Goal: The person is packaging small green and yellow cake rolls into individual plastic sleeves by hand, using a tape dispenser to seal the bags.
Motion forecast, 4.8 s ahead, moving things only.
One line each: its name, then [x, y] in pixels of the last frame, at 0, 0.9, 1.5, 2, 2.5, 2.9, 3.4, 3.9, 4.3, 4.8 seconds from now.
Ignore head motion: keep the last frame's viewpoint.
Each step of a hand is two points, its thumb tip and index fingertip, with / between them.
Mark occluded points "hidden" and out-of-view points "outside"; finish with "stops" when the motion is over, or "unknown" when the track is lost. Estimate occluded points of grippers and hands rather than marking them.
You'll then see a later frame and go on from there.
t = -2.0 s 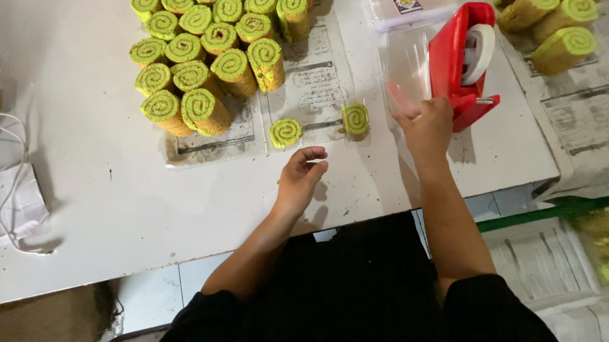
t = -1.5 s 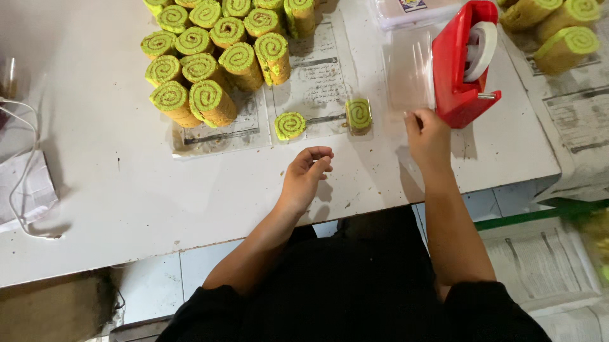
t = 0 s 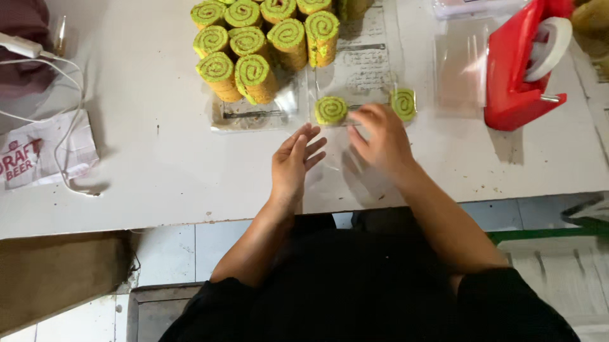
green spiral cake slice: [330, 109] [330, 109] [342, 104] [342, 127] [338, 146] [342, 146] [346, 137] [345, 143] [346, 147] [348, 154]
clear plastic sleeve: [333, 147] [310, 152] [279, 128] [322, 151] [341, 161] [350, 166] [346, 152] [346, 155] [347, 150] [351, 152]
left hand: [302, 138]/[308, 126] [295, 138]/[295, 135] [263, 133]/[247, 101] [300, 151]/[309, 119] [317, 157]/[333, 131] [322, 147]/[337, 126] [319, 146]/[331, 120] [312, 142]/[332, 121] [336, 154]/[338, 126] [343, 160]/[345, 137]
right hand: [349, 128]/[350, 117] [315, 147]/[318, 128] [336, 119]/[343, 91] [343, 143]/[348, 105] [338, 161]/[339, 124] [339, 163]/[342, 123] [336, 149]/[362, 120] [336, 155]/[352, 122] [342, 162]/[346, 130] [365, 127]/[365, 118]

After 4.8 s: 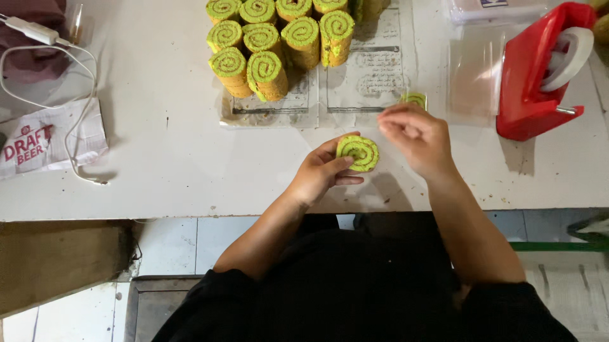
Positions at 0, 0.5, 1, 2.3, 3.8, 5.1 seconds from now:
green spiral cake slice: [358, 153] [359, 156] [355, 146] [372, 151] [375, 159] [468, 144]
clear plastic sleeve: [360, 152] [362, 158] [365, 157] [372, 150] [373, 155] [459, 144]
left hand: [352, 159]/[355, 136] [352, 155]/[357, 137] [352, 154]/[353, 127] [351, 144]/[345, 142] [379, 155]/[371, 148] [463, 147]/[455, 135]
right hand: [377, 127]/[377, 118] [387, 167]/[368, 161] [366, 177]/[367, 172] [385, 151]/[407, 132] [388, 159]/[391, 153] [566, 90]/[559, 98]

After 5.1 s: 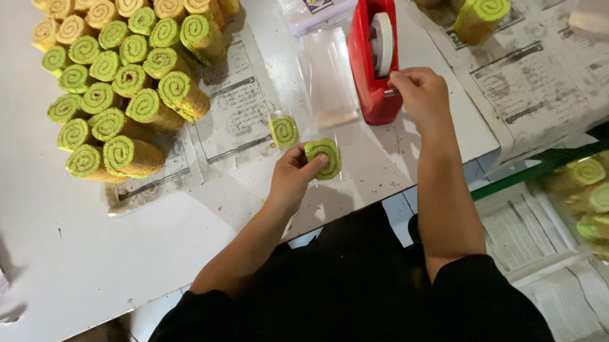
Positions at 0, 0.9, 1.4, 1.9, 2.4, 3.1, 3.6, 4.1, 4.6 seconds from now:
green spiral cake slice: [323, 158] [311, 172] [290, 192] [287, 214] [274, 198] [271, 162] [275, 127] stops
clear plastic sleeve: [324, 156] [312, 169] [290, 192] [289, 216] [274, 198] [272, 164] [275, 125] stops
clear plastic sleeve: [233, 195] [233, 195] [233, 195] [233, 195] [233, 195] [233, 195] [224, 185] [216, 154] [176, 171]
left hand: [325, 159]/[320, 148] [316, 174]/[309, 163] [294, 198]/[284, 183] [289, 216]/[289, 200] [273, 203]/[268, 189] [259, 177]/[253, 158] [237, 192]/[234, 181] [177, 203]/[173, 197] [139, 206]/[122, 190]
right hand: [387, 76]/[390, 82] [350, 167]/[354, 174] [297, 191]/[315, 193] [300, 224]/[300, 219] [285, 199]/[288, 197] [278, 170]/[284, 161] [265, 146]/[271, 139] [228, 174]/[233, 164] [184, 173]/[172, 149]

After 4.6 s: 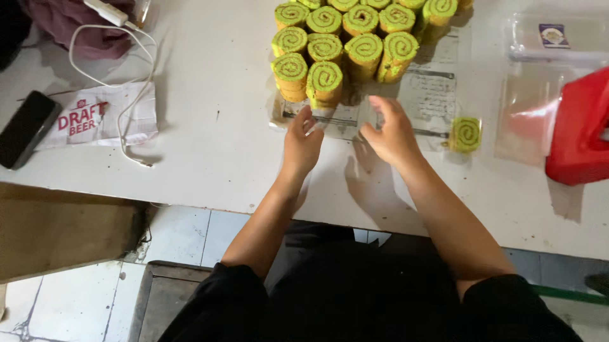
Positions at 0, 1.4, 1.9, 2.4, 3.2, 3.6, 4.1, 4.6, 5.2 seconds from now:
green spiral cake slice: [324, 77] [324, 77] [324, 77] [364, 113] [368, 149] [374, 149] [377, 159] [379, 157] [379, 164]
clear plastic sleeve: [338, 119] [389, 130] [397, 131] [338, 155] [365, 162] [368, 168] [378, 163] [382, 169] [381, 172]
left hand: [319, 132]/[306, 110] [335, 152]/[334, 127] [376, 156]/[363, 136] [304, 141]/[305, 120] [342, 159]/[356, 130] [351, 156]/[360, 135] [364, 162]/[369, 144] [371, 163]/[371, 143] [361, 151]/[378, 144]
right hand: [366, 126]/[372, 99] [406, 139]/[423, 129] [397, 135]/[426, 109] [341, 133]/[379, 96] [363, 172]/[383, 126] [356, 170]/[399, 135] [420, 145]/[427, 127] [375, 174]/[403, 156] [388, 185]/[403, 147]

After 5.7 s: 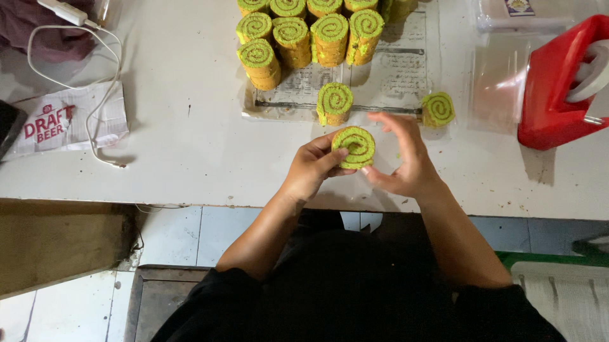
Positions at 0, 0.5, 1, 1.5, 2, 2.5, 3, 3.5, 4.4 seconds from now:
green spiral cake slice: [353, 148] [352, 153] [355, 154] [358, 151] [355, 153] [356, 147] [351, 144] [356, 147] [373, 144]
clear plastic sleeve: [355, 150] [355, 152] [357, 153] [362, 149] [362, 151] [358, 146] [354, 147] [359, 147] [373, 145]
right hand: [364, 166]/[380, 111] [372, 150]/[367, 148] [373, 163]/[370, 154] [355, 170]/[381, 121] [361, 175]/[392, 127] [363, 167]/[366, 152] [375, 184]/[365, 179] [372, 155]/[380, 158] [386, 143]/[397, 146]

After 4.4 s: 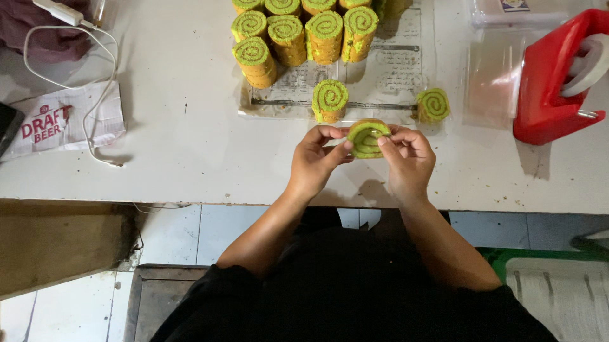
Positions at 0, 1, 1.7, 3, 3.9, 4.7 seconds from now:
green spiral cake slice: [367, 139] [367, 140] [367, 148] [408, 150] [495, 141] [478, 143]
clear plastic sleeve: [367, 140] [366, 139] [366, 144] [409, 146] [496, 141] [479, 139]
left hand: [349, 144]/[341, 136] [361, 139]/[360, 139] [364, 145]/[361, 144] [409, 148]/[403, 142] [499, 137]/[493, 136] [480, 143]/[471, 136]
right hand: [380, 138]/[391, 140] [368, 157]/[390, 141] [384, 144]/[390, 133] [426, 149]/[435, 143] [597, 99]/[587, 101] [497, 149]/[503, 158]

